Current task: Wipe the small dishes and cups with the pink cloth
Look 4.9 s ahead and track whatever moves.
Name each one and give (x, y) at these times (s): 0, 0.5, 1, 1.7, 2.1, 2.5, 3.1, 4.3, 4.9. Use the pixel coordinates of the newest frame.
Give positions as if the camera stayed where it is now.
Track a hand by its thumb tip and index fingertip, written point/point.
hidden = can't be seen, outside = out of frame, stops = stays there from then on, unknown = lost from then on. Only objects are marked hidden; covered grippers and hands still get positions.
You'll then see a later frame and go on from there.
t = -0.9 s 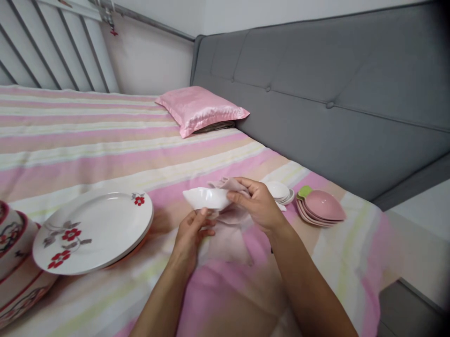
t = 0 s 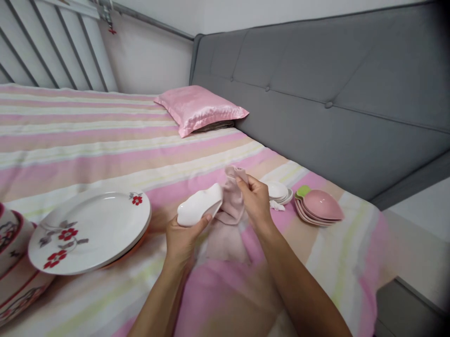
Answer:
green and white leaf-shaped dish: (200, 205) (194, 205) (193, 207) (192, 210) (191, 208) (192, 198) (198, 199) (202, 213) (198, 206)
pink cloth: (230, 206) (199, 202) (204, 205) (202, 194) (199, 194) (196, 201) (212, 201) (209, 195) (203, 197)
right hand: (236, 179)/(230, 179) (197, 218)/(183, 199) (188, 227)/(170, 218) (207, 199)/(200, 176) (204, 202)/(197, 180) (192, 214)/(182, 196) (188, 219)/(174, 196) (222, 194)/(211, 178) (215, 198)/(211, 173)

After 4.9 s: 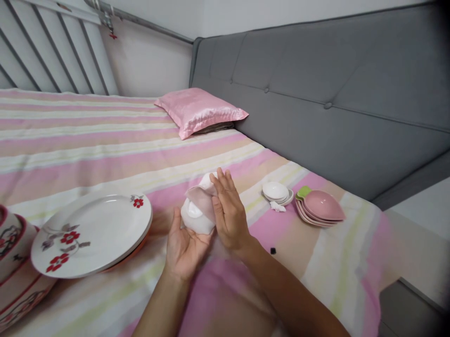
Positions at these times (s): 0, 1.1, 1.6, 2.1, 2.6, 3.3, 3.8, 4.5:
green and white leaf-shaped dish: (199, 208) (199, 198) (199, 198) (211, 199) (195, 199) (202, 200) (205, 203) (202, 217)
pink cloth: (204, 199) (214, 190) (222, 199) (230, 206) (197, 206) (193, 224) (192, 218) (220, 218)
left hand: (178, 205)/(198, 193) (182, 210)/(193, 197) (181, 213)/(190, 200) (191, 212)/(197, 197) (175, 207)/(186, 196) (175, 206)/(192, 210) (174, 209)/(192, 209) (184, 208)/(196, 212)
right hand: (216, 199)/(211, 175) (202, 212)/(187, 205) (191, 223)/(175, 218) (195, 217)/(180, 206) (193, 217)/(196, 206) (196, 218)/(187, 214) (202, 212)/(199, 210) (221, 193)/(220, 194)

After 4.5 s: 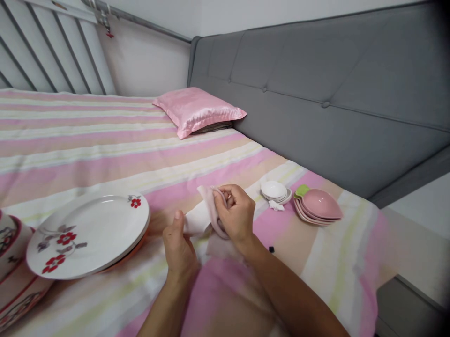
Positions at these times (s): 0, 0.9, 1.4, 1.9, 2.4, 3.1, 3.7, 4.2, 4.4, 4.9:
green and white leaf-shaped dish: (199, 216) (196, 211) (195, 204) (191, 199) (199, 199) (215, 214) (197, 201) (201, 207) (198, 202) (169, 201)
pink cloth: (217, 217) (217, 211) (210, 210) (199, 210) (199, 220) (230, 231) (225, 243) (225, 240) (216, 231) (213, 221)
left hand: (181, 208)/(193, 212) (177, 207)/(189, 196) (174, 208)/(192, 196) (172, 207)/(185, 197) (193, 206)/(203, 210) (217, 218)/(205, 243) (209, 217)/(210, 223) (217, 227)/(216, 218) (215, 227)/(213, 212) (200, 230)/(197, 205)
right hand: (219, 193)/(217, 193) (225, 190)/(223, 184) (216, 199)/(210, 193) (198, 212)/(194, 209) (201, 206)/(195, 202) (225, 187)/(222, 188) (210, 196)/(208, 195) (207, 211)/(203, 207) (203, 206)/(203, 205) (173, 201)/(177, 205)

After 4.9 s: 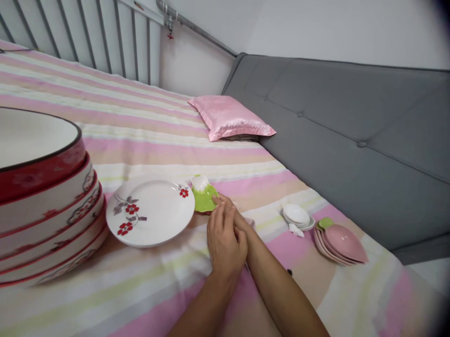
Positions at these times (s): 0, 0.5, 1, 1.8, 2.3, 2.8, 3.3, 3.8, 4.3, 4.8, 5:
pink cloth: (247, 225) (246, 238) (269, 226) (289, 242) (289, 241) (288, 240) (287, 240) (288, 239) (279, 233) (269, 245) (269, 245)
small round white dish: (296, 214) (296, 214) (296, 214) (287, 205) (286, 198) (270, 201) (285, 203) (283, 204) (286, 203) (257, 198) (233, 209)
stack of small white dishes: (300, 222) (300, 222) (300, 222) (303, 208) (292, 204) (284, 208) (293, 208) (308, 207) stops
left hand: (233, 230)/(234, 206) (241, 228)/(240, 204) (266, 250)/(269, 229) (277, 258)/(289, 257) (277, 258)/(288, 259) (277, 258)/(287, 258) (276, 258)/(283, 257) (276, 257)/(285, 256) (273, 249)/(280, 245) (233, 203)/(241, 197) (224, 204)/(238, 201)
right hand: (213, 195)/(213, 200) (233, 194)/(234, 187) (300, 203)/(313, 198) (297, 209)/(306, 202) (288, 203)/(284, 197) (278, 203)/(280, 196) (294, 208)/(290, 200) (283, 197)/(281, 200) (289, 201)/(285, 202) (261, 207)/(259, 211) (234, 226)/(233, 227)

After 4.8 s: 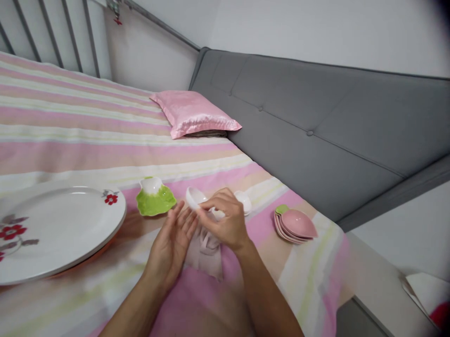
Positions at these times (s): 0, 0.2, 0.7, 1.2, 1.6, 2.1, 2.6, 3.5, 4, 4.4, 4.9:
pink cloth: (206, 251) (206, 251) (206, 251) (204, 247) (204, 242) (209, 234) (211, 233) (225, 293) (226, 296) (229, 294) (224, 298)
small round white dish: (198, 199) (177, 215) (175, 221) (176, 223) (183, 222) (181, 221) (188, 227) (186, 228) (189, 230) (188, 230) (186, 232)
left hand: (174, 209)/(187, 201) (166, 211)/(182, 205) (166, 213)/(175, 209) (166, 214)/(176, 209) (172, 213)/(183, 207) (172, 214)/(182, 208) (188, 219)/(191, 213) (179, 217)/(188, 212) (181, 218)/(191, 214) (180, 218)/(190, 217) (181, 219)/(190, 219)
right hand: (201, 209)/(199, 213) (174, 234)/(174, 236) (202, 220)/(208, 207) (216, 245)/(211, 229) (218, 209)/(220, 219) (243, 184)/(245, 178) (244, 183)/(243, 181) (193, 217)/(184, 216) (194, 218)/(188, 218) (193, 235)/(191, 231) (181, 232)/(175, 232)

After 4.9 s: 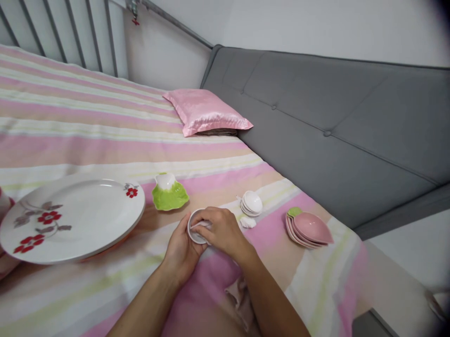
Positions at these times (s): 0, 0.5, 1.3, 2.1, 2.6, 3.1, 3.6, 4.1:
pink cloth: (240, 294) (240, 294) (238, 289) (241, 289) (242, 290) (239, 295) (243, 291) (238, 263)
left hand: (194, 214)/(203, 214) (193, 213)/(202, 213) (190, 213)/(202, 210) (196, 214)/(209, 215) (196, 214)/(206, 214) (197, 214)/(209, 214) (195, 215)/(206, 215) (203, 212)/(211, 205)
right hand: (195, 227)/(189, 226) (205, 222)/(201, 221) (207, 214)/(204, 215) (202, 230)/(192, 226) (217, 229)/(207, 229) (201, 222)/(194, 221) (210, 232)/(203, 232) (218, 201)/(216, 196)

